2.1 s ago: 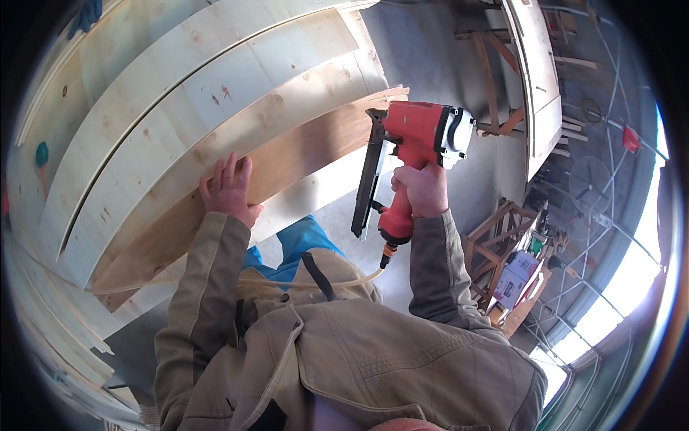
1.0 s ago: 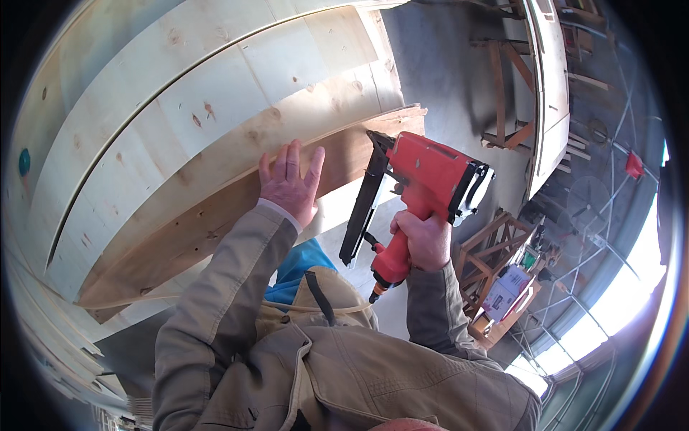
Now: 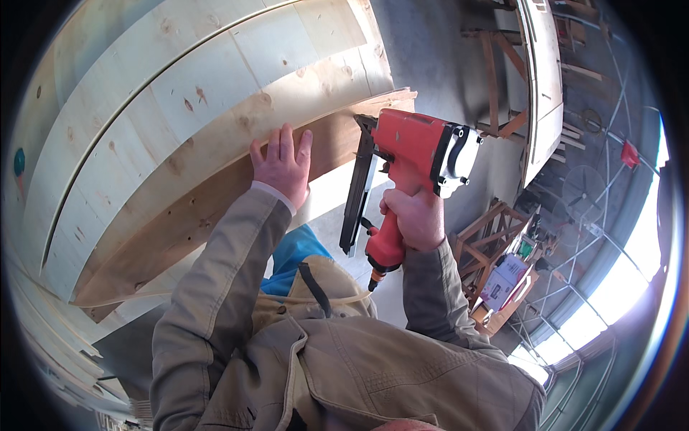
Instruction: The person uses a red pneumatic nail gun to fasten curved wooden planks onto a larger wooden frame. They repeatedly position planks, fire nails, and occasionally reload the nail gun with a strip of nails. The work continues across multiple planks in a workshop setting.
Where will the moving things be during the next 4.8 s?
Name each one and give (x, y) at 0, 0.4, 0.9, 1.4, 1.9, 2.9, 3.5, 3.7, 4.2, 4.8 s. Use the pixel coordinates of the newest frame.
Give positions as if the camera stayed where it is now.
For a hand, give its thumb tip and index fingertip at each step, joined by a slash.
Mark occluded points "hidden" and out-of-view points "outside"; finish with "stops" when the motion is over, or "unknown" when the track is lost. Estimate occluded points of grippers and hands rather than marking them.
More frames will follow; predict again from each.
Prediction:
red pneumatic nail gun: (403, 170) (401, 173) (405, 199) (412, 209) (367, 289) (103, 414) (60, 354) (54, 334) (60, 296) (58, 301)
beige air hose: (291, 301) (291, 301) (291, 301) (291, 301) (147, 277) (121, 360) (108, 395) (112, 407) (102, 403) (86, 374)
left hand: (299, 173)/(307, 133) (298, 174)/(305, 130) (300, 178)/(306, 127) (311, 171)/(313, 125) (237, 302)/(226, 276) (153, 341)/(148, 340) (119, 380)/(115, 381) (127, 393)/(123, 395) (113, 390)/(109, 387) (101, 365)/(98, 362)
right hand: (390, 195)/(393, 169) (392, 196)/(394, 172) (391, 217)/(393, 201) (409, 210)/(410, 208) (409, 210)/(407, 204) (115, 338)/(105, 307) (63, 312)/(60, 304) (62, 302)/(59, 295) (75, 277)/(76, 263) (116, 311)/(115, 292)

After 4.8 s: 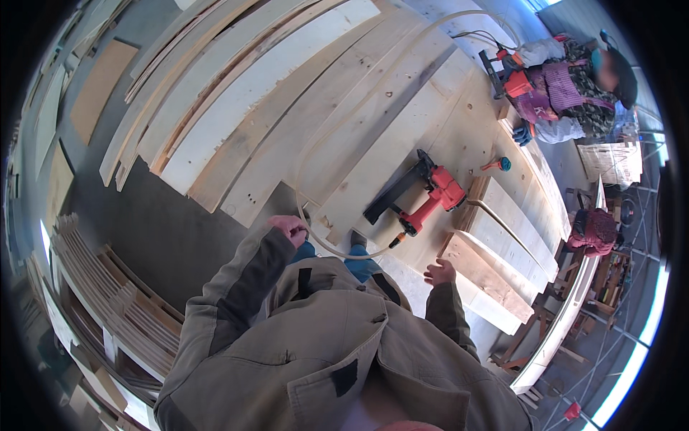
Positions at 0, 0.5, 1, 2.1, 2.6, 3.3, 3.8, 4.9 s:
long pale wooden plank: (210, 67) (210, 67) (210, 67) (210, 67) (210, 67) (210, 67) (228, 48) (224, 132)
white-faced wooden plank: (258, 86) (258, 86) (258, 86) (258, 86) (251, 90) (311, 87) stops
knotty plank with dark holes: (312, 135) (312, 135) (311, 129) (321, 128) (341, 106) stops
left hand: (299, 233)/(299, 227) (229, 202)/(214, 202) (249, 212)/(246, 209) (233, 215)/(228, 218) (184, 174)/(182, 175) (160, 185)/(161, 193) (159, 153)/(160, 163) (204, 336)/(198, 321)
right hand: (429, 266)/(435, 259) (412, 282)/(420, 275) (407, 271)/(414, 262) (411, 267)/(416, 259) (406, 267)/(412, 259) (401, 253)/(406, 243) (393, 262)/(400, 254) (253, 100)/(251, 106)

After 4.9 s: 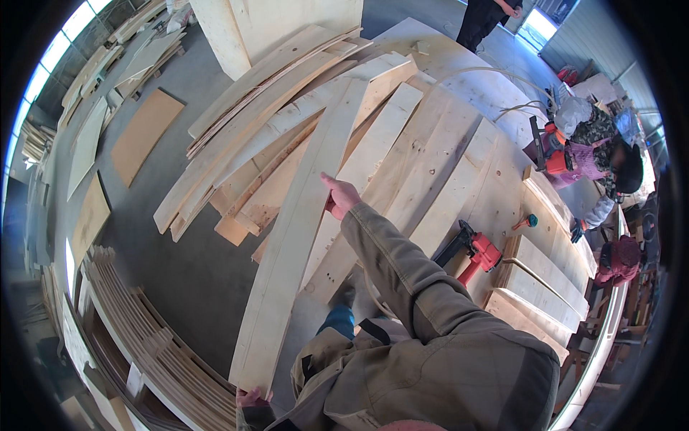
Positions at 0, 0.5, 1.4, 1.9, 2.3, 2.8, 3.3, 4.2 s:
long pale wooden plank: (305, 205) (393, 168) (494, 360) (509, 353) (514, 339) (509, 330) (511, 325) (512, 325)
left hand: (256, 389)/(250, 374) (256, 359)/(250, 347) (344, 326)/(350, 302) (430, 316)/(436, 302) (449, 307)/(450, 293) (468, 310)/(467, 294) (464, 317)/(455, 306) (474, 318)/(467, 309)
right hand: (322, 177)/(318, 182) (374, 265)/(373, 237) (507, 368)/(504, 362) (529, 370)/(525, 368) (534, 351)/(530, 350) (534, 351)/(528, 359) (516, 350)/(527, 321) (520, 341)/(528, 320)

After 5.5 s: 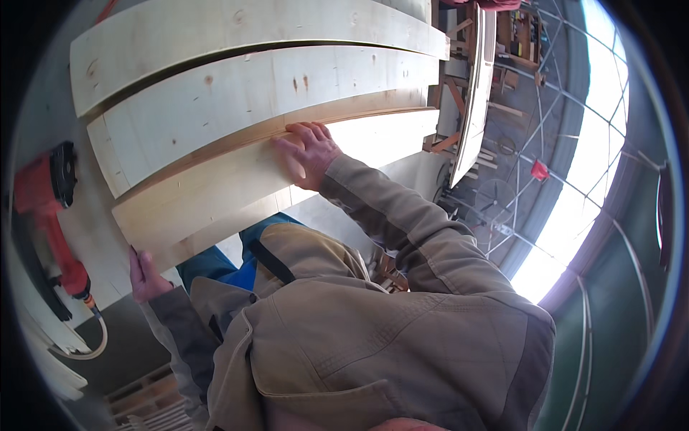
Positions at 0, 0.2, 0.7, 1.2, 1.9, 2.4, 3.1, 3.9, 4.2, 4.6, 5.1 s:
long pale wooden plank: (253, 178) (287, 172) (322, 168) (316, 167) (380, 131) (376, 133) (380, 132) (346, 141) (344, 142) (379, 130) (375, 136)
left hand: (142, 251)/(133, 243) (135, 252)/(127, 245) (119, 252)/(112, 247) (117, 253)/(111, 248) (106, 268)/(100, 262) (99, 275)/(93, 271) (101, 277)/(93, 270) unknown
right hand: (293, 173)/(275, 140) (291, 173)/(270, 137) (289, 170)/(262, 137) (289, 178)/(264, 137) (378, 147)/(372, 113) (380, 148)/(373, 114) (382, 146)/(373, 113) (380, 147)/(373, 114) (380, 147)/(373, 114) (379, 149)/(372, 115) (382, 155)/(376, 121)

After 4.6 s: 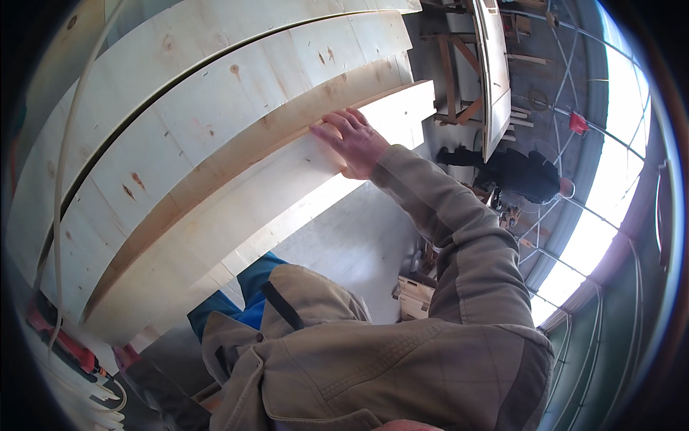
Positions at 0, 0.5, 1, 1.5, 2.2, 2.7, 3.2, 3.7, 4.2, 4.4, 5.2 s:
red pneumatic nail gun: (51, 329) (51, 329) (51, 329) (51, 329) (51, 329) (51, 329) (51, 329) (51, 329) (51, 329) (51, 329) (87, 401)
long pale wooden plank: (256, 194) (265, 198) (269, 192) (262, 190) (252, 192) (234, 203) (146, 293) (118, 381) hidden hidden hidden
left hand: (114, 344)/(110, 339) (113, 344)/(109, 337) (112, 344)/(109, 339) (114, 346)/(111, 340) (111, 349)/(111, 344) (113, 350)/(112, 344) (120, 343)/(117, 334) (125, 325)/(120, 314) (143, 359)/(127, 348) (132, 391)/(120, 387) (119, 393)/(93, 387)
right hand: (344, 166)/(312, 128) (350, 173)/(319, 135) (347, 161)/(315, 130) (339, 168)/(310, 123) (368, 94)/(371, 87) (369, 102)/(372, 94) (380, 97)/(381, 85) (337, 146)/(347, 120) (112, 343)/(104, 306) (81, 321)/(84, 301) (119, 408)/(111, 396)

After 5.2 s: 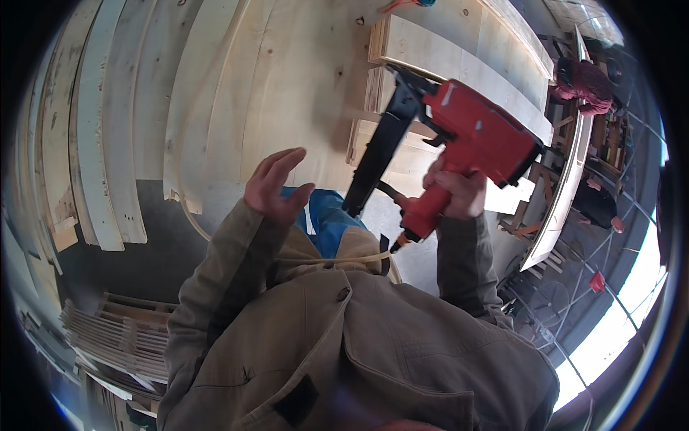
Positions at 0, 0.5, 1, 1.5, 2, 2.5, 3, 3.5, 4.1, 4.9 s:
red pneumatic nail gun: (452, 140) (453, 198) (432, 193) (415, 183) (403, 174) (407, 182) (406, 176) (409, 179) (408, 179) (405, 192)
long pale wooden plank: (420, 159) (453, 148) (457, 147) (476, 160) (463, 166) (466, 177) stops
left hand: (305, 188)/(301, 150) (339, 169)/(359, 116) (339, 167)/(360, 118) (349, 167)/(364, 115) (351, 163)/(363, 115) (352, 158)/(350, 111) (355, 134)/(353, 123) (360, 160)/(356, 125) (355, 154)/(350, 123) (351, 154)/(350, 123)
right hand: (440, 173)/(438, 163) (445, 232)/(445, 213) (421, 227)/(424, 205) (404, 212)/(406, 191) (384, 202)/(387, 185) (384, 205)/(388, 192) (384, 201)/(387, 181) (387, 200)/(390, 183) (388, 201)/(392, 182) (385, 215)/(388, 190)

